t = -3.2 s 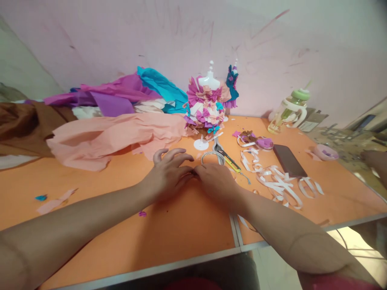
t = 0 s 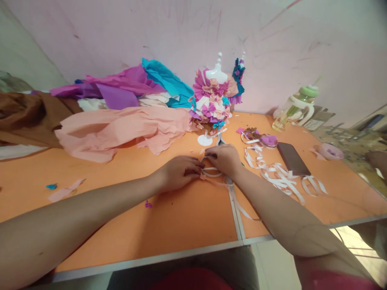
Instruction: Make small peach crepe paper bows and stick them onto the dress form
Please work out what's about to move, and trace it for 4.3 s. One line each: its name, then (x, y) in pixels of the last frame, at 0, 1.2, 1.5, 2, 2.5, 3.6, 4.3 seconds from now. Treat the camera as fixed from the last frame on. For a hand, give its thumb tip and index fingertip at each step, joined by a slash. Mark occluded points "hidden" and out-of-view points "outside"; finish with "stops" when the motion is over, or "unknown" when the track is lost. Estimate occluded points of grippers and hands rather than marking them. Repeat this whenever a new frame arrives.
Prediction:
thin white tape roll with trailing strip: (212, 167) (204, 165) (203, 166) stops
left hand: (200, 174)/(206, 177) (193, 158)/(192, 160) (193, 154)/(191, 156) (195, 161)/(195, 162) (195, 163)/(195, 164) (197, 161)/(195, 165) (198, 161)/(196, 161)
right hand: (208, 156)/(207, 156) (197, 171)/(198, 159) (198, 168)/(198, 167) (199, 166)/(206, 153) (199, 164)/(200, 160) (196, 165)/(197, 163) (200, 162)/(200, 161)

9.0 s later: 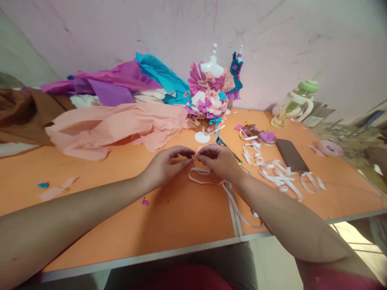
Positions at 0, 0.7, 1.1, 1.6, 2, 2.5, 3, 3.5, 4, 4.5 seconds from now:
left hand: (195, 160)/(194, 157) (193, 157)/(191, 158) (194, 156)/(193, 152) (193, 157)/(190, 158) (192, 155)/(188, 156) (193, 156)/(192, 156) (193, 158)/(192, 161) (195, 168)/(192, 170) (195, 162)/(191, 165) (195, 166)/(195, 164)
right hand: (199, 158)/(198, 158) (196, 160)/(196, 161) (197, 159)/(195, 160) (193, 161)/(193, 162) (193, 162)/(193, 163) (190, 164)/(190, 163) (196, 162)/(197, 166) (197, 170)/(198, 173) (197, 166)/(195, 165) (199, 169)/(198, 171)

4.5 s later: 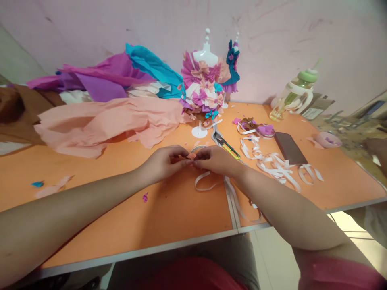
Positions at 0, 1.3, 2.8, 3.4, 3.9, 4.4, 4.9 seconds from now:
left hand: (192, 160)/(191, 158) (190, 152)/(188, 156) (190, 156)/(192, 153) (190, 154)/(189, 155) (184, 149)/(187, 154) (188, 151)/(187, 153) (190, 157)/(190, 154)
right hand: (195, 162)/(194, 164) (195, 150)/(193, 151) (194, 155)/(193, 154) (193, 157)/(193, 155) (193, 155)/(190, 154) (189, 156)/(189, 154) (190, 152)/(193, 154)

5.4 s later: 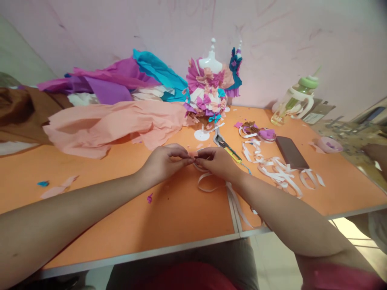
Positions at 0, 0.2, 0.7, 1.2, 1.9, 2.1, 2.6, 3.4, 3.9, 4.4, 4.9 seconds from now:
left hand: (194, 158)/(190, 159) (193, 157)/(189, 160) (194, 160)/(192, 161) (193, 158)/(191, 159) (192, 156)/(191, 156) (192, 155)/(190, 157) (192, 156)/(190, 157) (194, 158)/(193, 159) (194, 157)/(194, 155) (190, 152)/(190, 151) (190, 150)/(188, 152)
right hand: (195, 160)/(194, 159) (196, 160)/(193, 159) (202, 158)/(199, 157) (195, 160)/(195, 159) (195, 156)/(192, 158) (195, 156)/(195, 158) (194, 156)/(194, 158) (195, 159)/(197, 163) (197, 156)/(200, 161) (196, 159)/(196, 161) (196, 156)/(194, 148)

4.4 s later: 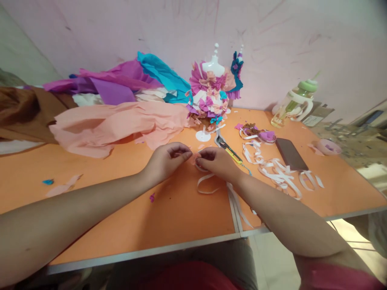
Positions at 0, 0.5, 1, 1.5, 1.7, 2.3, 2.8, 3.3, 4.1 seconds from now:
left hand: (192, 153)/(192, 152) (193, 152)/(190, 153) (194, 155)/(193, 157) (195, 158)/(194, 160) (195, 157)/(193, 160) (196, 158)/(193, 158) (197, 160)/(193, 160) (193, 159)/(193, 161) (192, 152)/(195, 151)
right hand: (198, 160)/(198, 162) (198, 157)/(196, 149) (198, 155)/(196, 151) (197, 159)/(196, 159) (197, 160)/(196, 153) (202, 157)/(202, 146) (199, 159)/(199, 149) (200, 159)/(193, 157) (200, 157)/(200, 156)

